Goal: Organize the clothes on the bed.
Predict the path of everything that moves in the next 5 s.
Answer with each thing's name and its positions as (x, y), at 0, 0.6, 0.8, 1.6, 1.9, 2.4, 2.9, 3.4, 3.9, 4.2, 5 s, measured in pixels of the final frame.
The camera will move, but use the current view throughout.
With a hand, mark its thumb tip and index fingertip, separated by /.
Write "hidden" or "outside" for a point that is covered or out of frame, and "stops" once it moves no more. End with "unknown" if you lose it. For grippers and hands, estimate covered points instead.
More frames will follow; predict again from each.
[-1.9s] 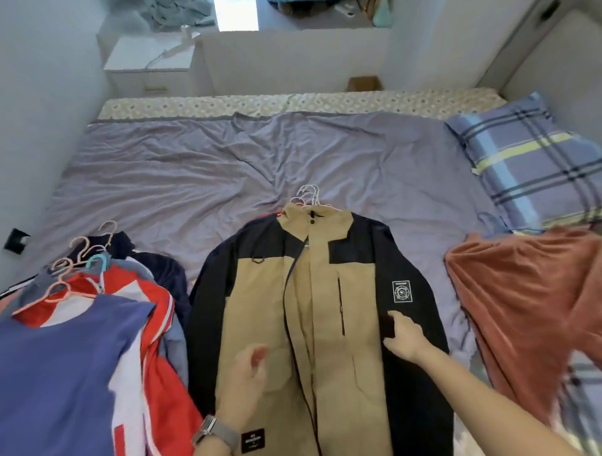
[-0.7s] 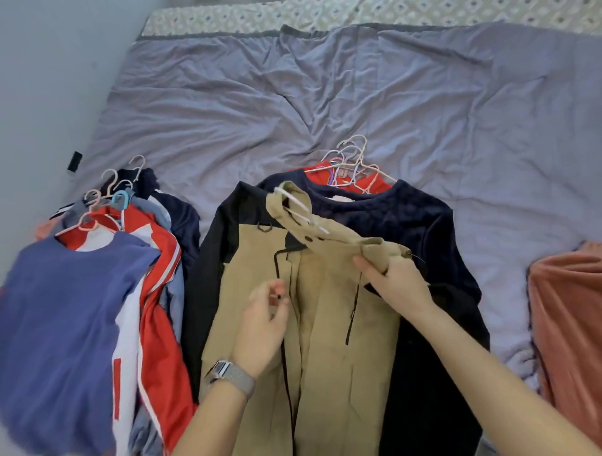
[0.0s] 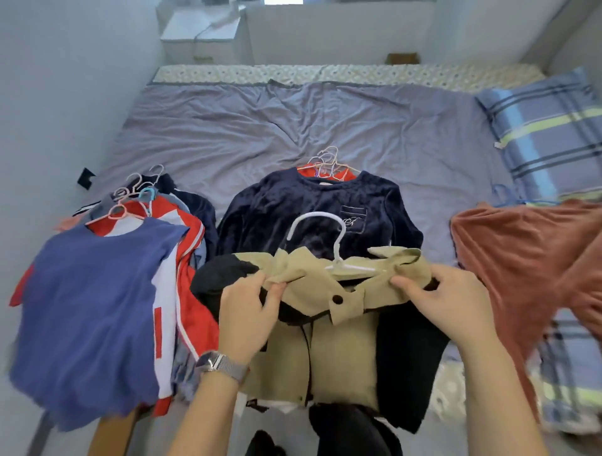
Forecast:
khaki and black jacket on hanger: (325, 324) outside outside (76, 406) (66, 294) (146, 291) (130, 281) stops
navy velvet top on hanger: (320, 214) (320, 214) (320, 214) (320, 214) (320, 214) (320, 214) (320, 214) (320, 214) (320, 214) (325, 252) (312, 254)
left hand: (283, 279)/(269, 300) outside unknown
right hand: (391, 276)/(403, 285) outside unknown

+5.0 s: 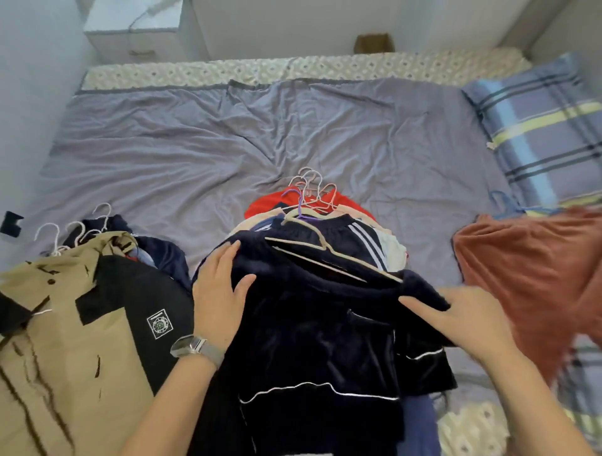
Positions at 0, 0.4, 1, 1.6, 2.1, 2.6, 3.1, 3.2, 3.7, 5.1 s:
navy velvet top on hanger: (320, 338) (321, 440) outside hidden outside outside outside outside (54, 410) (111, 381)
navy white-striped track pants on hanger: (334, 235) (334, 235) (334, 235) (334, 235) (334, 235) (334, 235) (334, 235) (334, 235) (334, 235) (316, 297)
left hand: (251, 275)/(237, 243) (235, 369)/(232, 368) outside unknown
right hand: (402, 296)/(447, 323) outside outside unknown

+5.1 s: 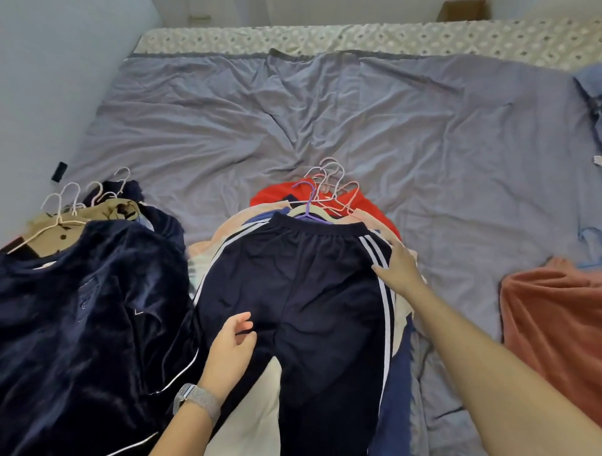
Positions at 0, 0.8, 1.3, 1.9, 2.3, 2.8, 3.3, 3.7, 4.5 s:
navy white-striped track pants on hanger: (296, 315) (314, 372) outside hidden hidden hidden outside outside outside
left hand: (253, 334)/(252, 313) (250, 297)/(241, 276) outside unknown
right hand: (373, 268)/(381, 239) (404, 353)/(458, 386) unknown

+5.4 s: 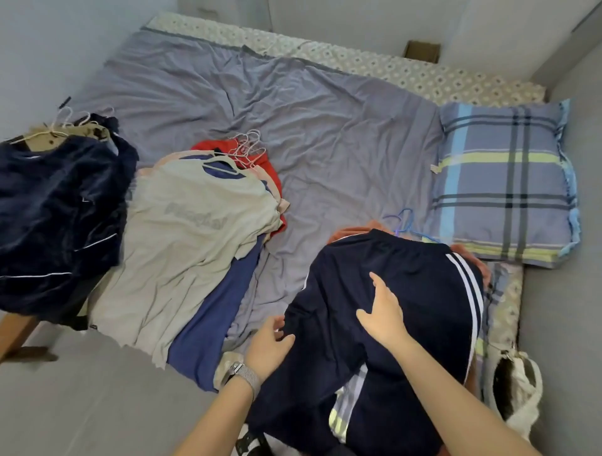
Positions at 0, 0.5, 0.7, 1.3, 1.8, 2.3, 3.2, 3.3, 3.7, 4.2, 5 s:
white T-shirt on hanger: (183, 244) (183, 244) (183, 244) (183, 244) (183, 244) (189, 224) (86, 218) (68, 230) outside outside outside
left hand: (293, 336)/(284, 317) (131, 316)/(133, 299) (63, 308)/(69, 294) (101, 251)/(103, 240) (144, 221)/(145, 212) (147, 216)/(147, 208) (58, 179)/(76, 167) (56, 191)/(73, 190) outside outside unknown
right hand: (359, 311)/(372, 274) (228, 292)/(243, 269) (188, 297)/(205, 283) (220, 246)/(219, 243) (245, 200)/(252, 194) (242, 188)/(255, 183) (131, 182)/(183, 210) (114, 197)/(148, 218) outside outside outside

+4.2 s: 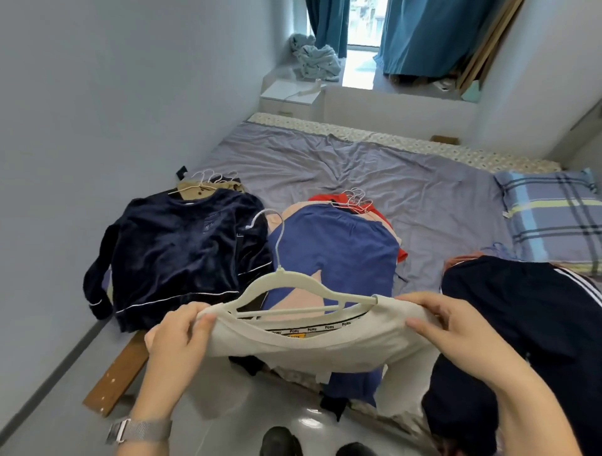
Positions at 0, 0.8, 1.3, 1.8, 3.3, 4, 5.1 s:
white T-shirt on hanger: (301, 353) outside outside (90, 358) (199, 245) stops
blue pants on pink hanger: (334, 259) (334, 259) (334, 259) (334, 259) (334, 259) (334, 259) (321, 307)
left hand: (210, 308)/(220, 315) outside outside outside (166, 194)/(163, 183) (288, 238)/(289, 228) (328, 236)/(327, 228)
right hand: (402, 319)/(388, 307) (310, 318)/(303, 339) (146, 339)/(122, 357) (88, 233)/(60, 244) (217, 213)/(221, 201) (358, 267)/(359, 261) (372, 224)/(376, 230)

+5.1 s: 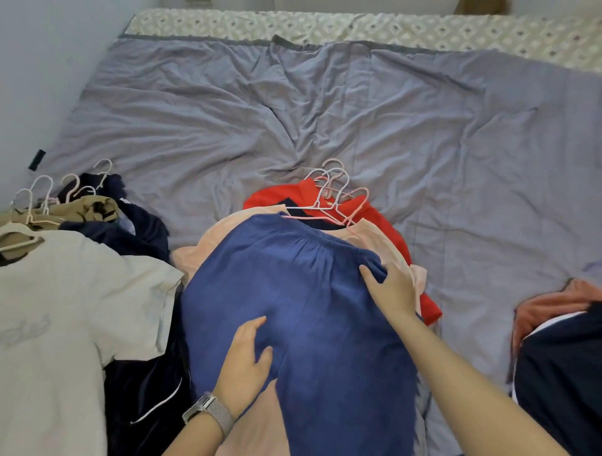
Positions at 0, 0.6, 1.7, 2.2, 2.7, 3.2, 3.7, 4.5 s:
blue pants on pink hanger: (306, 329) (315, 412) outside hidden outside outside outside (590, 381)
left hand: (268, 347)/(267, 316) (216, 346)/(232, 330) unknown
right hand: (367, 267)/(375, 275) outside unknown

